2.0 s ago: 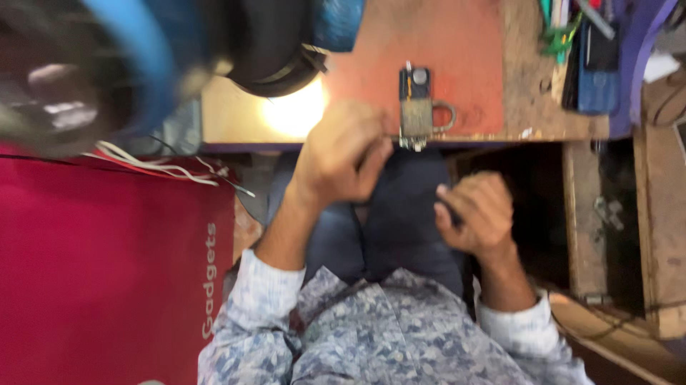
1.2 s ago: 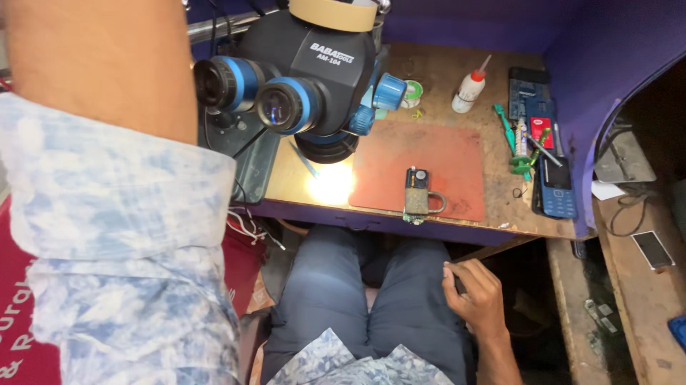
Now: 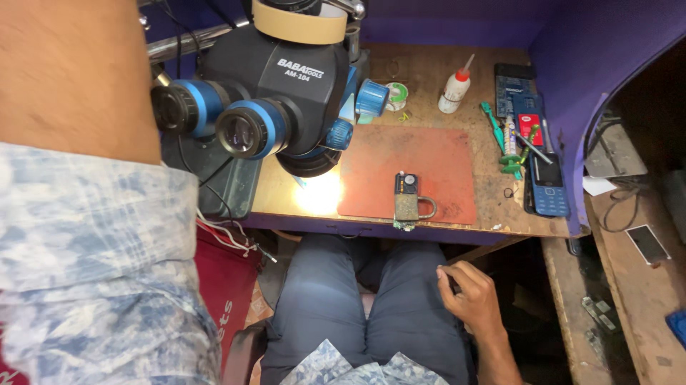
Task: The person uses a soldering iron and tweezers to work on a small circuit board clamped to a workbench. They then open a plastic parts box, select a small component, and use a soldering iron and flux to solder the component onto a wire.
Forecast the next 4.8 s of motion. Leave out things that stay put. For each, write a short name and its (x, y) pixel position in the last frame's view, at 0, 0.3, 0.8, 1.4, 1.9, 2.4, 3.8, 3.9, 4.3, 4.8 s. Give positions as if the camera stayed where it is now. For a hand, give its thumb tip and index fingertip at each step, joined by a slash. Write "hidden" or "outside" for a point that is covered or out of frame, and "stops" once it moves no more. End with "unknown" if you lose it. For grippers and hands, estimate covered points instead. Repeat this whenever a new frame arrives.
hot air gun handpiece: hidden hidden hidden (378, 298) (415, 295) (414, 273) (427, 274) (428, 276) stops
long metal tweezers: (298, 181) (298, 181) (298, 181) (298, 181) (298, 181) (298, 181) (521, 218) (519, 227) (489, 238) (481, 243)
left hand: (273, 330)/(273, 327) (277, 325)/(274, 321) (257, 302)/(242, 287) (394, 344)/(377, 313) (427, 315)/(419, 274) (427, 275)/(418, 264) (428, 284)/(420, 266) (428, 287)/(421, 267) stops
right hand: (440, 270)/(443, 270) (439, 275)/(442, 275) (441, 293)/(442, 284) (386, 351)/(403, 294) (408, 302)/(415, 283) (411, 210)/(409, 201) (497, 218)/(503, 212) (492, 229)/(496, 220) (469, 248)/(477, 239) (463, 254)/(469, 242)

